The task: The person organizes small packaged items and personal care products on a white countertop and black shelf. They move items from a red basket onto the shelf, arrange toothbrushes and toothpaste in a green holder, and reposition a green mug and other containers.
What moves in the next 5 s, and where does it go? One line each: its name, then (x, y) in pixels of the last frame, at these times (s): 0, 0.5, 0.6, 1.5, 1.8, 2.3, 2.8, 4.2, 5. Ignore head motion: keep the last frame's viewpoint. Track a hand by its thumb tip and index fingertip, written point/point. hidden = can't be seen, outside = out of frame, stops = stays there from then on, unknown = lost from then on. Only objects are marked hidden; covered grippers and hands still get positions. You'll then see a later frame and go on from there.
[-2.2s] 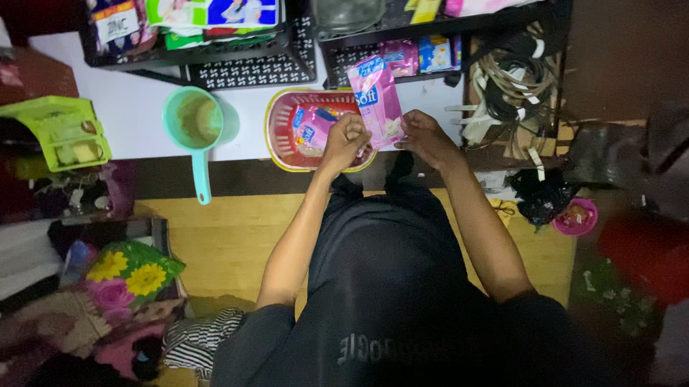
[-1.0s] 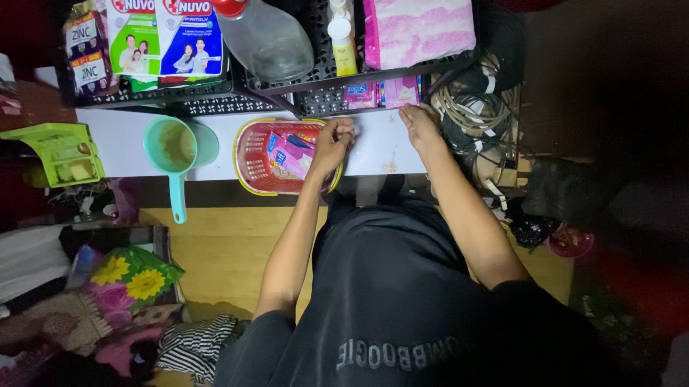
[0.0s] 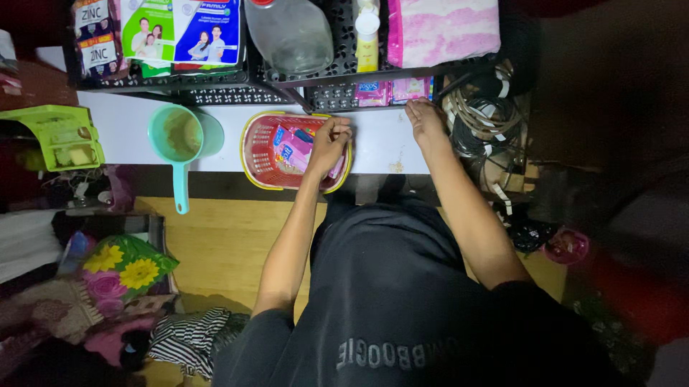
pink SoSoft sachet: (293, 148) (293, 148) (293, 148) (300, 148) (299, 149) (302, 140) (318, 140) (407, 86) (409, 85)
left hand: (347, 134)/(350, 123) (308, 146)/(310, 136) (299, 150)/(301, 140) (264, 170)/(263, 161) (264, 171)/(266, 162) (272, 172)/(269, 170) (289, 174)/(289, 167) (359, 134)/(362, 118) (353, 133)/(357, 120)
right hand: (415, 101)/(421, 96) (374, 116)/(375, 109) (353, 123)/(352, 117) (294, 175)/(292, 155) (291, 171)/(287, 156) (297, 166)/(294, 162) (316, 170)/(320, 166) (413, 96)/(418, 95) (419, 89)/(422, 86)

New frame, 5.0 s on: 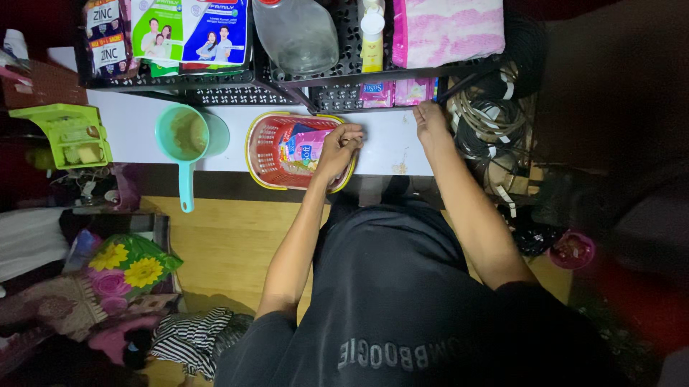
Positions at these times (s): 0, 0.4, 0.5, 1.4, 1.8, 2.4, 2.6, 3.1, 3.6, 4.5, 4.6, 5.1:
pink SoSoft sachet: (309, 147) (309, 147) (309, 147) (323, 154) (325, 152) (325, 160) (323, 162) (319, 148) (356, 128) (419, 90) (420, 88) (424, 84)
left hand: (357, 141)/(361, 128) (349, 145)/(353, 131) (345, 146)/(349, 132) (273, 171)/(276, 162) (274, 173)/(277, 161) (272, 166)/(274, 159) (274, 166)/(276, 159) (283, 157)/(269, 149) (337, 144)/(332, 138) (375, 139)/(378, 123) (375, 139)/(378, 124) (371, 141)/(373, 127)
right hand: (423, 96)/(426, 94) (423, 97)/(425, 96) (422, 98)/(425, 98) (310, 152)/(298, 140) (313, 158)/(301, 139) (308, 155)/(305, 146) (303, 155)/(306, 153) (314, 156)/(316, 155) (370, 154)/(371, 147) (428, 100)/(430, 99) (430, 96)/(432, 95) (428, 98)/(439, 92)

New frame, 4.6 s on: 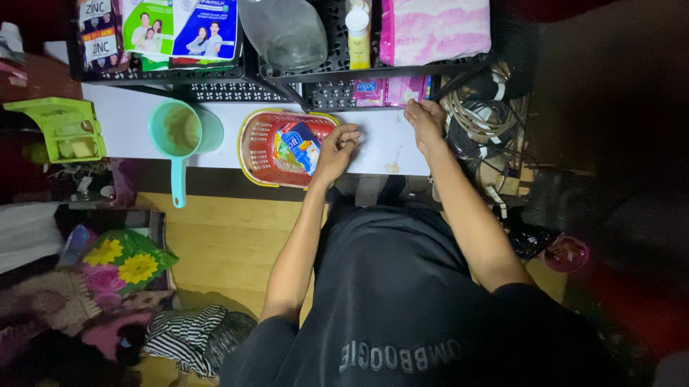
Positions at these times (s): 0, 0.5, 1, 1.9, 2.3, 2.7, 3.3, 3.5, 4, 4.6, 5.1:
blue SoSoft sachet: (300, 146) (300, 146) (300, 146) (285, 152) (282, 155) (281, 157) (319, 141) (333, 139) (385, 107) (411, 88) (410, 88)
left hand: (354, 143)/(356, 128) (350, 145)/(351, 131) (305, 152)/(307, 145) (257, 171)/(261, 164) (258, 171)/(261, 161) (254, 168)/(254, 166) (300, 161)/(299, 158) (319, 156)/(320, 154) (363, 130)/(364, 120) (365, 130)/(367, 118) (360, 132)/(361, 121)
right hand: (411, 101)/(414, 99) (409, 102)/(421, 96) (370, 118)/(371, 108) (292, 172)/(291, 143) (293, 160)/(284, 142) (287, 157)/(279, 143) (327, 156)/(325, 143) (343, 154)/(342, 141) (400, 134)/(401, 127) (417, 101)/(426, 97) (421, 96)/(429, 98)

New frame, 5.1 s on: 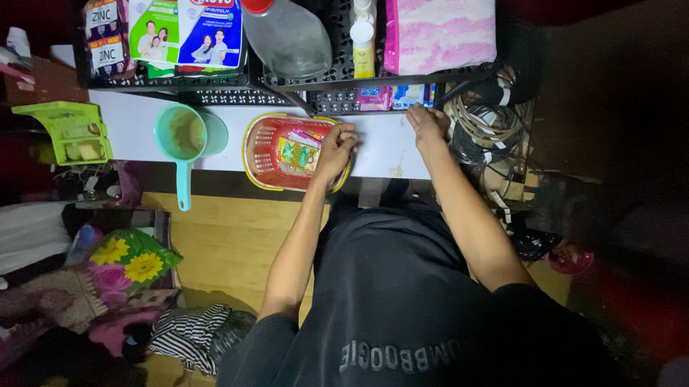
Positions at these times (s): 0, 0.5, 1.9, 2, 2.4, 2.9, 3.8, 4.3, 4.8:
green and yellow sachet: (297, 154) (297, 154) (297, 154) (297, 154) (297, 154) (296, 148) (324, 152) (348, 142) (356, 134)
red basket with yellow rim: (296, 153) (296, 153) (257, 152) stops
left hand: (354, 139)/(356, 128) (339, 146)/(342, 135) (248, 169)/(248, 161) (249, 169)/(248, 161) (243, 167)/(241, 160) (241, 170)/(240, 161) (246, 157)/(263, 175) (296, 160)/(298, 152) (322, 143)/(324, 133)
right hand: (416, 103)/(425, 105) (398, 118)/(397, 117) (296, 162)/(299, 148) (292, 161)/(295, 147) (263, 153)/(258, 138) (269, 168)/(252, 145) (274, 156)/(276, 158) (323, 160)/(324, 162) (347, 155)/(348, 142)

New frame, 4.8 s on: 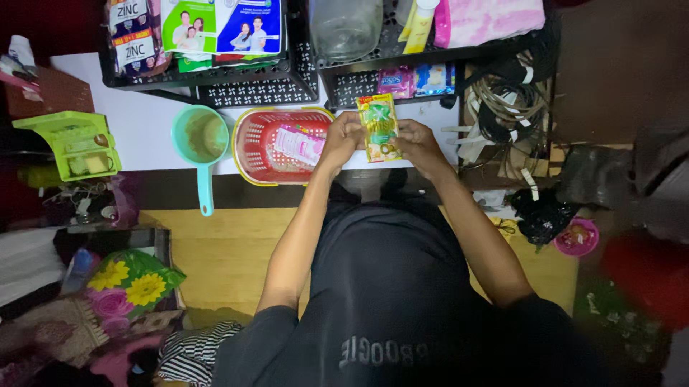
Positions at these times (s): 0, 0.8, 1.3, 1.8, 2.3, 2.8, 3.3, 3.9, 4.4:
green and yellow sachet: (379, 128) (407, 81) (405, 83) (405, 85) (412, 82) stops
left hand: (364, 132)/(365, 121) (370, 125)/(371, 112) (368, 126)/(369, 115) (365, 126)/(367, 114) (328, 139)/(330, 129) (285, 160)/(283, 152) (288, 162)/(287, 153) (285, 162)/(284, 153) (280, 159)/(280, 150)
right hand: (392, 141)/(390, 128) (415, 74)/(417, 63) (417, 67)/(424, 61) (419, 72)/(427, 60) (375, 97)/(377, 93) (309, 157)/(299, 140) (306, 161)/(306, 133) (310, 159)/(309, 138) (302, 159)/(304, 140)

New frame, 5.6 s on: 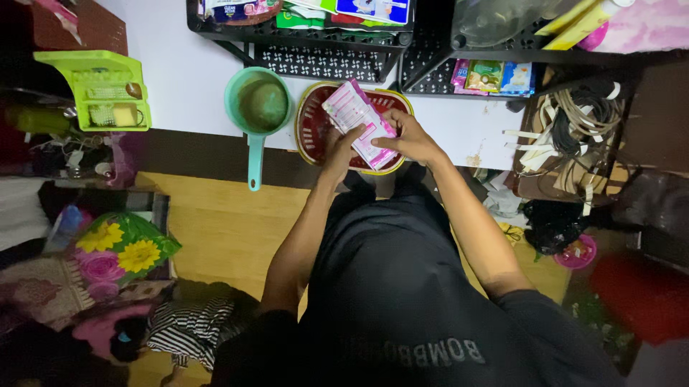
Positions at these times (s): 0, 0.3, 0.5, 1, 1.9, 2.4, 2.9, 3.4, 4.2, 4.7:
pink and white sachet bunch: (361, 124) (359, 121) (353, 115) (390, 129) (457, 139) (459, 124) (459, 103) (432, 80) (425, 80) (421, 76)
left hand: (362, 127)/(363, 120) (361, 124)/(359, 113) (354, 120)/(355, 111) (398, 135)/(395, 119) (482, 145)/(476, 125) (482, 127)/(468, 100) (474, 111)/(458, 88) (430, 118)/(433, 104) (429, 118)/(431, 107) (427, 119)/(429, 110)
right hand: (374, 143)/(375, 125) (379, 132)/(385, 112) (405, 114)/(412, 125) (436, 125)/(415, 134) (501, 132)/(478, 129) (496, 137)/(488, 126) (486, 118)/(483, 104) (453, 65)/(452, 58) (447, 60)/(455, 45) (447, 64)/(449, 64)

